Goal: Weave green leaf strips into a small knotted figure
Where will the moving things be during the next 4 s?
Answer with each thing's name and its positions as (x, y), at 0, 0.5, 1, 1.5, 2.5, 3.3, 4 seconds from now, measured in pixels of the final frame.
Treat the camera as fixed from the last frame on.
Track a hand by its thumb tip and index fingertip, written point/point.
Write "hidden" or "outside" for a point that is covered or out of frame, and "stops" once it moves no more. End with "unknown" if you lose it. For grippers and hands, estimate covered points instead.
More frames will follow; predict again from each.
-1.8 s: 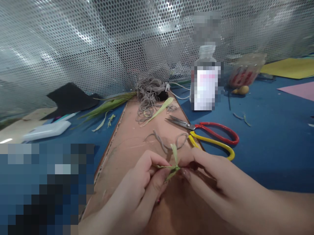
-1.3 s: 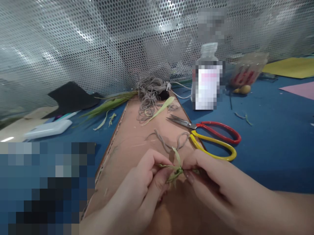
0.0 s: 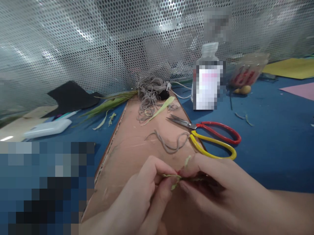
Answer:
knotted green leaf strips: (178, 178) (180, 176) (175, 170) (176, 172) (178, 170) (174, 165) (178, 169)
left hand: (174, 176)/(176, 179) (172, 172)/(175, 176) (160, 162)/(166, 147) (171, 175)/(175, 176) (166, 176)/(175, 173) (163, 172)/(172, 171) (165, 174)/(174, 183)
right hand: (186, 185)/(184, 191) (188, 176)/(178, 178) (187, 173)/(180, 178) (189, 173)/(180, 179) (191, 174)/(183, 178) (190, 166)/(174, 162) (192, 174)/(183, 182)

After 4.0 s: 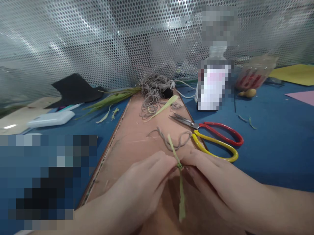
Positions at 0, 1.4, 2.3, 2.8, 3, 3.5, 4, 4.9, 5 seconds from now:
knotted green leaf strips: (180, 166) (178, 163) (179, 163) (180, 167) (179, 166) (179, 166) (180, 166) (185, 171) (184, 171)
left hand: (167, 170)/(176, 179) (163, 161)/(178, 153) (166, 163)/(173, 169) (175, 171)/(177, 171) (169, 166)/(176, 170) (166, 165)/(173, 174) (173, 169)/(178, 175) (175, 172)/(183, 165) (175, 172)/(182, 167)
right hand: (194, 172)/(185, 179) (187, 161)/(180, 164) (194, 163)/(198, 177) (193, 172)/(194, 186) (192, 170)/(193, 184) (195, 174)/(195, 186) (193, 170)/(188, 179) (189, 177)/(187, 177) (190, 175)/(185, 177)

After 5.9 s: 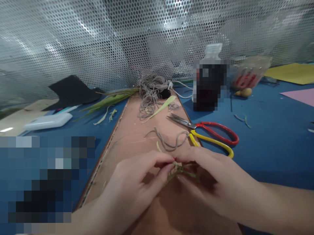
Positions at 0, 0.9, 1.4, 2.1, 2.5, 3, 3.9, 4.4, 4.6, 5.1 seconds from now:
knotted green leaf strips: (178, 168) (176, 168) (176, 165) (174, 164) (174, 162) (175, 161) (175, 164) (178, 173) (178, 171) (177, 170)
left hand: (169, 167)/(177, 162) (168, 170)/(174, 166) (169, 167)/(175, 167) (173, 159)/(172, 160) (172, 157)/(169, 166) (172, 154)/(169, 164) (169, 159)/(172, 159) (181, 183)/(175, 164) (180, 180)/(175, 164) (179, 178)/(178, 166)
right hand: (186, 175)/(179, 170) (185, 168)/(179, 174) (186, 167)/(175, 167) (187, 164)/(175, 168) (186, 163)/(175, 165) (187, 162)/(177, 162) (177, 160)/(179, 167) (185, 174)/(184, 183) (186, 171)/(186, 183) (183, 169)/(183, 178)

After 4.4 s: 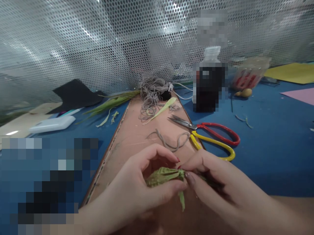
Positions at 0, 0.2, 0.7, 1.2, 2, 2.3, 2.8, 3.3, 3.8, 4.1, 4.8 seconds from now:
knotted green leaf strips: (180, 174) (180, 172) (179, 170) (178, 168) (179, 166) (178, 161) (177, 172) (177, 170) (179, 161) (179, 161) (177, 163)
left hand: (183, 183)/(177, 164) (182, 180)/(177, 164) (181, 178)/(179, 166) (179, 175)/(180, 166) (180, 170)/(177, 157) (175, 155)/(176, 158) (171, 158)/(172, 164) (163, 155)/(161, 131) (175, 167)/(174, 175) (178, 179)/(177, 170) (179, 177)/(170, 170)
right hand: (187, 174)/(185, 183) (187, 172)/(187, 183) (184, 170)/(185, 178) (183, 168)/(183, 178) (184, 169)/(187, 177) (187, 167)/(183, 167) (182, 171)/(182, 177) (181, 173)/(187, 181) (185, 166)/(189, 175) (184, 165)/(189, 175) (182, 166)/(183, 175)

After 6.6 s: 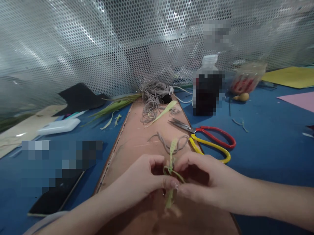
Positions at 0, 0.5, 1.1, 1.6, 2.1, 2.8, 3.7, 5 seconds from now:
knotted green leaf strips: (170, 172) (167, 164) (169, 166) (170, 161) (170, 160) (170, 159) (170, 154) (169, 155)
left hand: (183, 184)/(180, 180) (174, 169)/(173, 173) (174, 171)/(169, 175) (175, 168)/(174, 173) (178, 170)/(171, 168) (179, 170)/(173, 169) (173, 159)/(177, 167) (175, 161)/(174, 165)
right hand: (177, 187)/(177, 178) (177, 175)/(172, 168) (173, 180)/(170, 183) (178, 165)/(177, 167) (176, 162)/(176, 164) (177, 165)/(177, 166) (177, 161)/(175, 165) (181, 181)/(174, 181)

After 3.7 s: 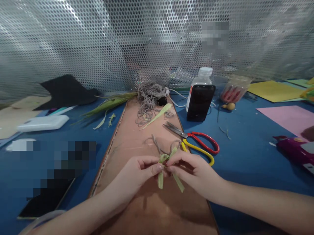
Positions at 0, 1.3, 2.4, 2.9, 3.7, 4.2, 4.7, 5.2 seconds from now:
knotted green leaf strips: (164, 160) (163, 162) (164, 165) (165, 164) (165, 163) (165, 166) stops
left hand: (166, 165)/(169, 172) (168, 166)/(167, 170) (170, 172)/(167, 172) (171, 170)/(167, 173) (168, 168)/(163, 162) (171, 175)/(164, 164) (167, 162)/(163, 165) (166, 161)/(162, 164)
right hand: (170, 167)/(168, 170) (172, 186)/(166, 185) (171, 166)/(172, 168) (171, 163)/(174, 169) (170, 162)/(172, 170) (171, 163)/(172, 171) (170, 169)/(169, 174) (176, 177)/(169, 175)

